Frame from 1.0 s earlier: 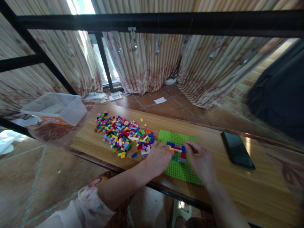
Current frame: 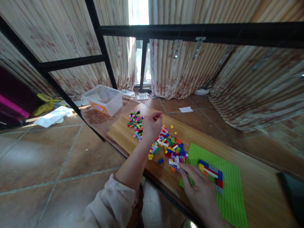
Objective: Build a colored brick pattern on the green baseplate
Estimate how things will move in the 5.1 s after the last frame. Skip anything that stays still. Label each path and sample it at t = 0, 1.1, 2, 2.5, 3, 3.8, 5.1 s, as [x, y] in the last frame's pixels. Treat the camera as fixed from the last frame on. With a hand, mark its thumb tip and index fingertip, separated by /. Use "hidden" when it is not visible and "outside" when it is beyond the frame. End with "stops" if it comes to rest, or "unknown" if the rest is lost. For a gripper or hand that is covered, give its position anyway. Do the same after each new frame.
long white brick: [163, 144] hidden [161, 144] [155, 143] [163, 155] stops
left hand: [162, 117]/[165, 113] [128, 104]/[128, 102] [136, 107]/[137, 104] [136, 107]/[137, 104] [136, 107]/[137, 104] [133, 106]/[133, 104] [132, 106]/[133, 104]
right hand: [182, 171]/[178, 166] [158, 137]/[156, 136] [164, 142]/[164, 140] [156, 145]/[154, 140] [158, 136]/[156, 131] [146, 133]/[144, 131] [150, 126]/[150, 124]

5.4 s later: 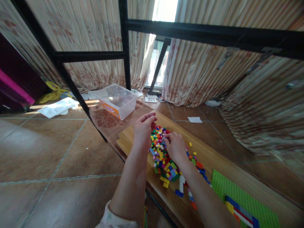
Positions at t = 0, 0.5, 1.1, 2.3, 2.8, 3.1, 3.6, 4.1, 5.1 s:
short light blue brick: [164, 139] [221, 189] [267, 221] [264, 225] [259, 219] [256, 217] [243, 217] [237, 216] [240, 219]
small orange brick: hidden [228, 188] outside outside outside outside hidden hidden hidden
left hand: [155, 117]/[155, 114] [195, 132]/[191, 129] outside outside outside outside outside [245, 226]/[249, 219] [244, 224]/[243, 226]
right hand: [165, 137]/[163, 138] [231, 199]/[225, 197] outside/[273, 218] outside outside outside outside outside outside

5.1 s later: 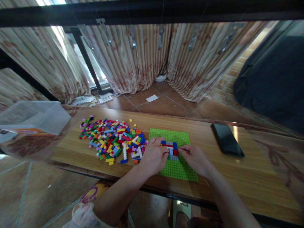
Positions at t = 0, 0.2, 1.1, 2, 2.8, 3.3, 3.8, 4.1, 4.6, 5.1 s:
left hand: [167, 154]/[169, 155] [167, 153]/[169, 155] [169, 151]/[169, 153] [169, 151]/[168, 154] [167, 152]/[168, 155] [169, 154]/[170, 156] [167, 153]/[169, 155] [167, 154]/[170, 151] [170, 160]/[172, 155] [160, 151]/[169, 148]
right hand: [179, 149]/[177, 155] [179, 149]/[176, 154] [178, 149]/[176, 153] [177, 149]/[173, 154] [173, 152]/[175, 159] [176, 150]/[174, 151] [173, 148]/[177, 157] [173, 148]/[176, 156] [172, 149]/[175, 155] [180, 140]/[181, 147]

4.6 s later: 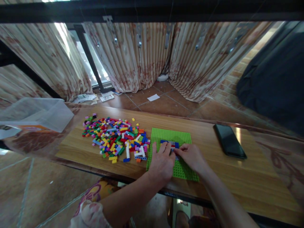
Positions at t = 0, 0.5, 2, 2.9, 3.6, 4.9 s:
left hand: [172, 160]/[175, 155] [163, 151]/[172, 148] [131, 136]/[139, 131] [171, 153]/[172, 151] [172, 154]/[170, 152] [172, 159]/[171, 152]
right hand: [174, 149]/[177, 155] [183, 140]/[184, 147] [176, 144]/[176, 146] [179, 142]/[179, 141] [179, 143]/[178, 140] [180, 141]/[180, 138]

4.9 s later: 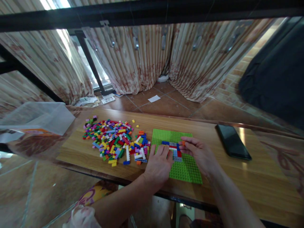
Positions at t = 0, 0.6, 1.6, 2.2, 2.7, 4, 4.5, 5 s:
small orange brick: [183, 144] [184, 136] [147, 145] hidden hidden hidden hidden hidden
long light blue brick: [141, 161] [141, 161] [141, 161] [141, 161] [154, 142] [171, 141] stops
left hand: [174, 160]/[172, 153] [160, 144]/[162, 137] [125, 121]/[129, 118] [129, 123]/[133, 121] [151, 139]/[155, 137] [164, 139]/[168, 140] [166, 140]/[167, 144] [165, 140]/[166, 146]
right hand: [181, 142]/[181, 139] [183, 136]/[184, 132] [148, 151]/[147, 148] [145, 161]/[142, 162] [155, 145]/[156, 144] [177, 141]/[174, 142] stops

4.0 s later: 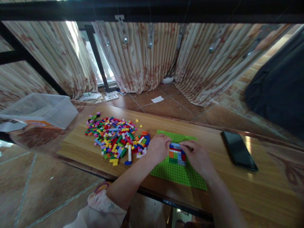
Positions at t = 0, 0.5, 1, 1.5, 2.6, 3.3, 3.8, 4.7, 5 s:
dark green brick: hidden hidden hidden hidden hidden [133, 137] [133, 136] [167, 137] [169, 140]
left hand: [168, 142]/[172, 143] [170, 142]/[171, 147] [169, 143]/[170, 149] [169, 143]/[172, 147] [121, 131]/[128, 130] [129, 138]/[134, 137] [131, 139]/[135, 137] [170, 144]/[168, 138] [176, 146]/[174, 140]
right hand: [182, 145]/[178, 146] [181, 145]/[177, 146] [180, 145]/[177, 146] [179, 145]/[176, 147] [186, 143]/[183, 143] [181, 143]/[180, 143] [183, 143]/[181, 143] [168, 142]/[168, 137] [172, 140]/[171, 140]

